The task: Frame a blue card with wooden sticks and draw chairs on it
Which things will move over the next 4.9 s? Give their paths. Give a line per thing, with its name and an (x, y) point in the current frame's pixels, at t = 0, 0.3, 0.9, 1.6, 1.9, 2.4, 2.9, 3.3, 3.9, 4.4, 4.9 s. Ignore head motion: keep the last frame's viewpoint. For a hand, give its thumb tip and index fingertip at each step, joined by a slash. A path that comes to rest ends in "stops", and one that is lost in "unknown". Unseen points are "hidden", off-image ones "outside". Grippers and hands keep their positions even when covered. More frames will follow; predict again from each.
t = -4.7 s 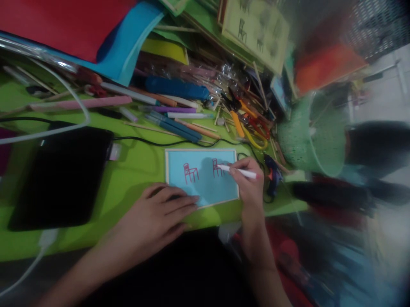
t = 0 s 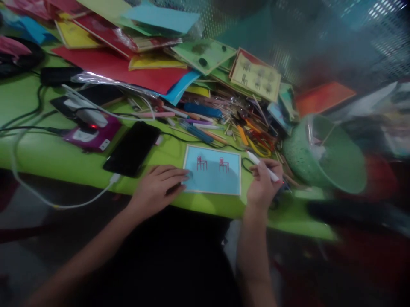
white marker with red end: (263, 167) (262, 166) (258, 168) stops
left hand: (184, 183)/(188, 181) (185, 183)/(189, 179) (183, 174)/(186, 163) (188, 183)/(190, 167) (189, 170)/(189, 157) (196, 144)/(194, 132) (159, 133)/(162, 131) (168, 141)/(165, 130) (188, 147)/(186, 136) (185, 187)/(191, 180) (190, 183)/(196, 179)
right hand: (261, 162)/(261, 162) (262, 162)/(261, 162) (258, 161)/(254, 159) (254, 161)/(248, 158) (257, 162)/(250, 159) (257, 162)/(251, 159) (256, 160)/(250, 159) (256, 160)/(250, 158) (256, 160)/(250, 159) (256, 160)/(248, 157) (263, 162)/(253, 159)

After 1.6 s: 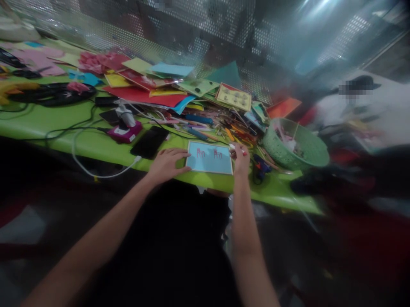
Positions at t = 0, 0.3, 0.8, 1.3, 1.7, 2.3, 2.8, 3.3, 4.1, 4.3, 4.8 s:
left hand: (190, 166)/(191, 156) (190, 158)/(190, 149) (195, 142)/(193, 134) (168, 132)/(170, 132) (174, 140)/(172, 132) (189, 142)/(187, 136) (187, 168)/(192, 165) (191, 166)/(196, 164) (191, 171)/(199, 162) (187, 173)/(198, 158) (186, 171)/(195, 167)
right hand: (236, 144)/(233, 146) (238, 143)/(235, 145) (238, 143)/(235, 145) (237, 143)/(234, 145) (237, 143)/(234, 145) (238, 144)/(235, 146) (238, 143)/(233, 144) (243, 144)/(236, 145) (249, 144)/(241, 145) stops

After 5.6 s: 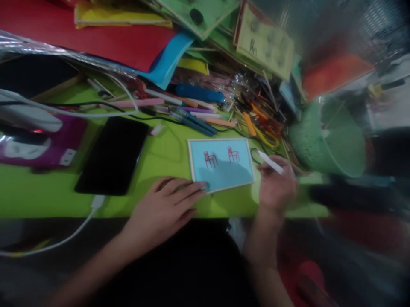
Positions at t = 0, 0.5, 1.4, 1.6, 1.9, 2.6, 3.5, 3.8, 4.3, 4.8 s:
white marker with red end: (270, 163) (238, 185) (235, 183) (235, 184) (235, 185) (236, 189) (239, 184) stops
right hand: (284, 165)/(271, 161) (228, 183)/(230, 181) (224, 180)/(227, 182) (223, 180)/(227, 182) (224, 181)/(227, 183) (225, 186)/(229, 190) (228, 179)/(231, 182) (225, 181)/(231, 184) (223, 182)/(229, 186) (227, 180)/(233, 184)

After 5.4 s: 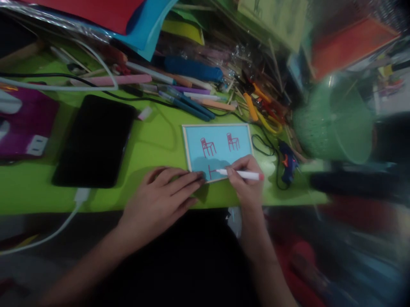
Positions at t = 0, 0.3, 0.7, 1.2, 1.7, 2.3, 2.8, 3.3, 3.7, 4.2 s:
white marker with red end: (240, 174) (241, 174) (241, 174) (241, 173) (243, 165) (238, 169) (237, 169) (238, 172) stops
right hand: (227, 168)/(234, 172) (229, 167)/(235, 172) (229, 167)/(236, 174) (229, 168)/(236, 174) (231, 161)/(235, 164) (226, 164)/(231, 168) (225, 164)/(230, 168) (225, 168)/(231, 172) stops

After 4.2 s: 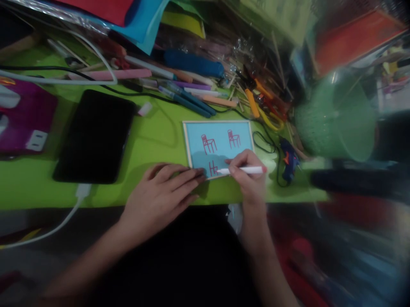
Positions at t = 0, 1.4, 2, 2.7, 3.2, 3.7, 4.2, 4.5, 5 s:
right hand: (229, 166)/(234, 171) (229, 160)/(235, 166) (233, 159)/(239, 166) (233, 164)/(239, 170) (234, 164)/(241, 171) (232, 160)/(236, 161) (224, 163)/(230, 166) stops

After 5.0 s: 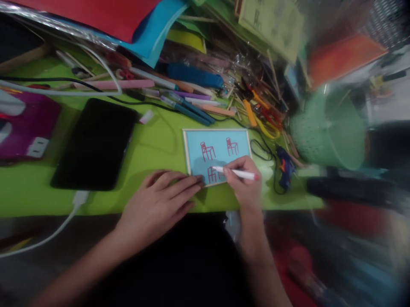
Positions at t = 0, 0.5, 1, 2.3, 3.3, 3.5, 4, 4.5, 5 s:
white marker with red end: (236, 173) (238, 176) (236, 176) (244, 175) (242, 174) (241, 175) (248, 172) (236, 174) (234, 175)
right hand: (224, 167)/(229, 172) (226, 171)/(232, 174) (225, 171)/(231, 174) (232, 169)/(236, 173) (230, 169)/(235, 174) (229, 170)/(235, 175) (236, 166)/(239, 168) (224, 171)/(230, 172) (222, 172)/(227, 173)

